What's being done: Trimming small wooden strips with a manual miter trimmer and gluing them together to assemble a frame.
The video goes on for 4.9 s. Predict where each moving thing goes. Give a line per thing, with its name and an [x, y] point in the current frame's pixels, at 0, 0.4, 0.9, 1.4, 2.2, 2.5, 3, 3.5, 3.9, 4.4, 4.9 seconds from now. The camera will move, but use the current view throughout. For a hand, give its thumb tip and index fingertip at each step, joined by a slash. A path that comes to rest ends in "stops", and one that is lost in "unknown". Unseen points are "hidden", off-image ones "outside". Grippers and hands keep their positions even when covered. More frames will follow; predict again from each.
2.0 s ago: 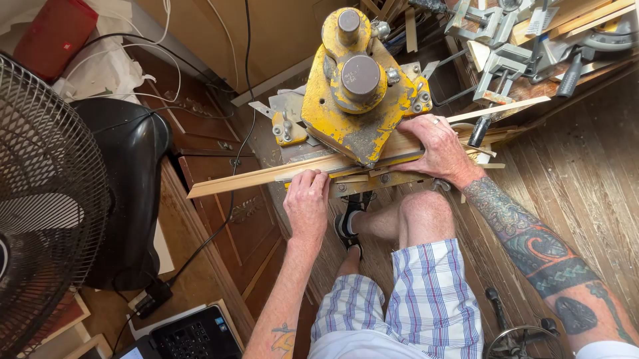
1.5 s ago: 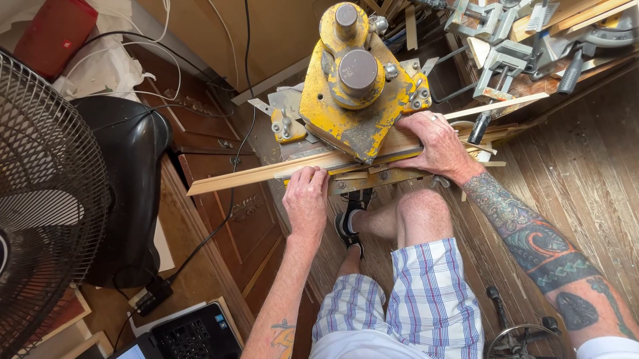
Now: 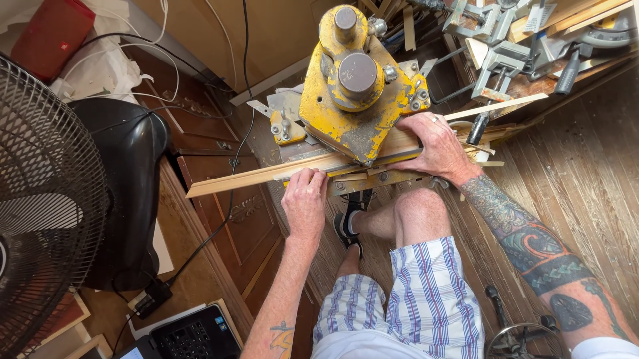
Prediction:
thin pale wooden strip: [470, 113] [472, 112] [471, 113] [472, 113] [479, 112] [483, 111] [508, 110] [584, 114] [602, 113] [612, 118] [605, 118]
left hand: [325, 178]/[324, 177] [325, 177]/[324, 177] [326, 179]/[325, 178] [325, 177]/[324, 178] [327, 179]/[326, 178] [364, 197]/[360, 187] [439, 138]/[417, 130] [493, 148]/[483, 124] [505, 148]/[495, 123] [510, 151]/[500, 126] [503, 151]/[492, 129]
right hand: [389, 164]/[397, 126] [388, 164]/[395, 126] [389, 165]/[397, 127] [389, 166]/[397, 126] [401, 165]/[402, 125] [424, 133]/[402, 124] [453, 139]/[438, 129] [508, 142]/[506, 136] [522, 137]/[521, 135] [526, 138]/[527, 140] [521, 139]/[519, 141]

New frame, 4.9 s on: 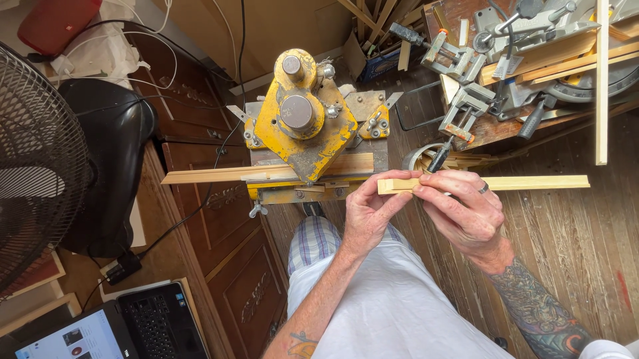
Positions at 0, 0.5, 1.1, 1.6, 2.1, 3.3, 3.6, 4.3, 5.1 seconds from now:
thin pale wooden strip: [485, 183] [450, 170] [424, 143] [424, 145] [422, 146] stops
left hand: [411, 195]/[408, 174] [385, 170]/[381, 161] [374, 186]/[367, 166] [370, 186]/[364, 169] [364, 181]/[365, 171] [311, 221]/[305, 201] [274, 187]/[275, 178] stops
right hand: [422, 188]/[416, 191] [393, 174]/[386, 170] [367, 150]/[362, 148] [365, 154]/[362, 151] [366, 154]/[360, 152] [343, 182]/[358, 149] stops

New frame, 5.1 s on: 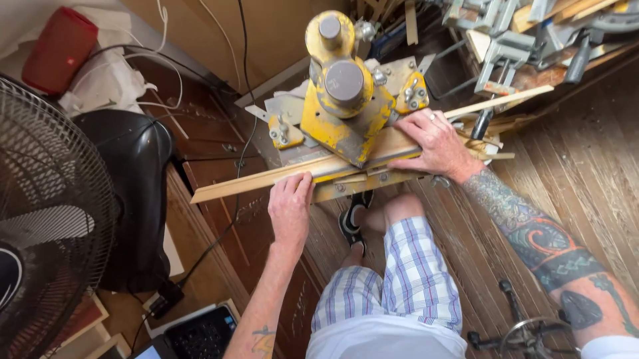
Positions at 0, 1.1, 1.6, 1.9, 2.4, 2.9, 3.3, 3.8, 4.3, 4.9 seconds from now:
thin pale wooden strip: [473, 108] [473, 107] [471, 107] [472, 107] [474, 107] [473, 108] [473, 107] [478, 108] [481, 106] [504, 109]
left hand: [313, 184]/[310, 176] [312, 183]/[310, 175] [312, 183]/[310, 177] [313, 183]/[310, 176] [312, 183]/[310, 177] [314, 183]/[312, 176] [312, 182]/[310, 175] [316, 186]/[311, 175] [419, 178]/[411, 166] [438, 140]/[425, 126]
right hand: [386, 166]/[396, 127] [387, 164]/[394, 126] [385, 163]/[393, 126] [386, 164]/[394, 126] [388, 164]/[395, 127] [386, 165]/[393, 126] [389, 165]/[395, 126] [392, 164]/[400, 127] [420, 128]/[401, 127] [453, 134]/[442, 124]

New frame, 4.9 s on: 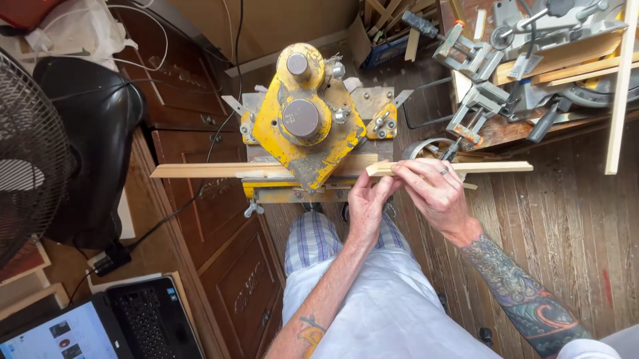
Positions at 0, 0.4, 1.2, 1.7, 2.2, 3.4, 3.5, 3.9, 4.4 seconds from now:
thin pale wooden strip: [451, 168] [455, 170] [456, 172] [440, 175] [431, 150] [434, 149] [432, 149] [425, 148] [425, 149]
left hand: [392, 179]/[385, 161] [393, 182]/[392, 164] [393, 184]/[391, 167] [385, 177]/[383, 165] [376, 158]/[369, 151] [382, 180]/[363, 156] [381, 181]/[362, 156] [382, 183]/[364, 154] [374, 177]/[366, 156]
right hand: [403, 179]/[394, 169] [406, 181]/[398, 175] [407, 178]/[399, 177] [396, 179]/[387, 174] [383, 161]/[375, 154] [373, 156]/[366, 153] [373, 156]/[367, 154] [372, 156]/[367, 155] [373, 162]/[364, 151]

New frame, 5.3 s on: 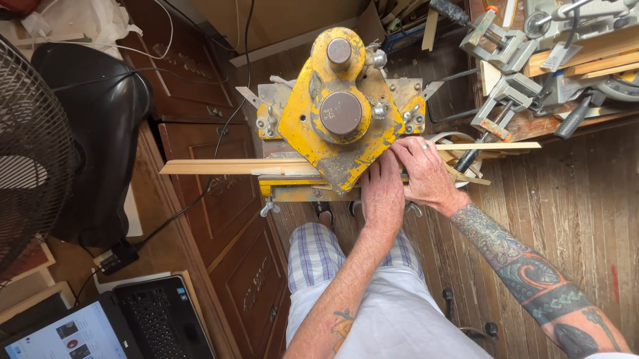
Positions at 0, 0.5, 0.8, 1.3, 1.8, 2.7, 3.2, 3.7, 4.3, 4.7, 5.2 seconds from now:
thin pale wooden strip: [455, 147] [461, 153] [459, 153] [461, 152] [461, 153] [461, 155] [461, 158] [464, 153] [527, 205] [581, 251] [585, 265]
left hand: [392, 170]/[387, 151] [356, 238]/[356, 220] [295, 189]/[294, 179] [295, 187]/[294, 179] [295, 187]/[294, 182] [294, 187]/[293, 180] [294, 189]/[294, 181] [383, 230]/[380, 213] [453, 210]/[439, 187] [483, 253]/[475, 223] [479, 257]/[469, 232]
right hand: [383, 176]/[390, 148] [377, 189]/[393, 150] [374, 189]/[387, 149] [372, 189]/[386, 149] [374, 189]/[387, 150] [372, 190]/[385, 150] [373, 193]/[387, 151] [409, 159]/[388, 149] [464, 215]/[456, 207] [485, 245]/[487, 251] [494, 255]/[495, 252]

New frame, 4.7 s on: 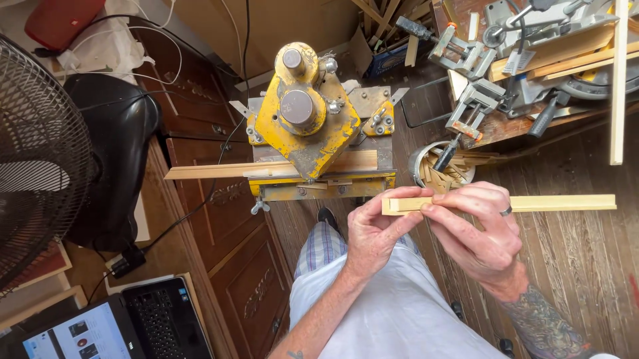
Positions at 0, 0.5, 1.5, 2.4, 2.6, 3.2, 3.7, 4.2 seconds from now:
thin pale wooden strip: [501, 204] [503, 215] [491, 212] [493, 212] [492, 209] [485, 200] [483, 195] [447, 170]
left hand: [427, 217]/[420, 192] [421, 218]/[411, 197] [426, 228]/[416, 205] [428, 229]/[420, 208] [427, 222]/[415, 200] [420, 209]/[407, 192] [415, 205]/[402, 187] [384, 167]/[377, 164]
right hand: [425, 208]/[423, 210] [431, 214]/[429, 210] [424, 221]/[429, 217] [426, 220]/[433, 217] [425, 215]/[429, 210] [419, 209]/[421, 201] [417, 203]/[417, 197] [390, 170]/[384, 166]

